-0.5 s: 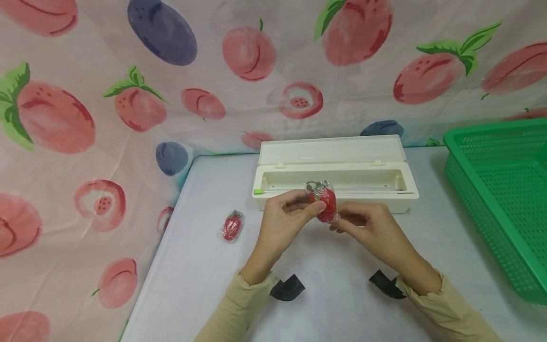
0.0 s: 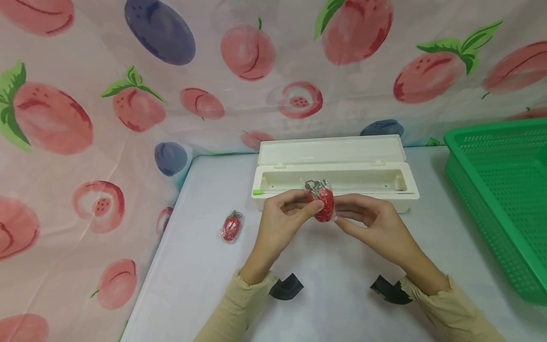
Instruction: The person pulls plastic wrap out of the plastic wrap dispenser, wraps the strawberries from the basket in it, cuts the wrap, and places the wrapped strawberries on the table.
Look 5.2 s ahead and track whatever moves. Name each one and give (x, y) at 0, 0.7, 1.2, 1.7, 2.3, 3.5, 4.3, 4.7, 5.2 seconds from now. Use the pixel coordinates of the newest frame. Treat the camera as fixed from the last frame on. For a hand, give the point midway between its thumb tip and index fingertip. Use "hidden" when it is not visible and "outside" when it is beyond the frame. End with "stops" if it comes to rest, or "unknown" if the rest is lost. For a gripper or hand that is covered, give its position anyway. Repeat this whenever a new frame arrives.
plastic-wrapped red strawberry: (322, 202) (325, 205) (325, 204) (325, 203) (326, 204) (330, 206) (329, 205) (314, 205) (280, 208)
left hand: (320, 200) (321, 194) (329, 196) (331, 203) (327, 205) (329, 205) (328, 205) (311, 205) (279, 207)
right hand: (333, 211) (332, 210) (333, 211) (333, 211) (332, 209) (335, 207) (333, 207) (330, 209) (350, 210)

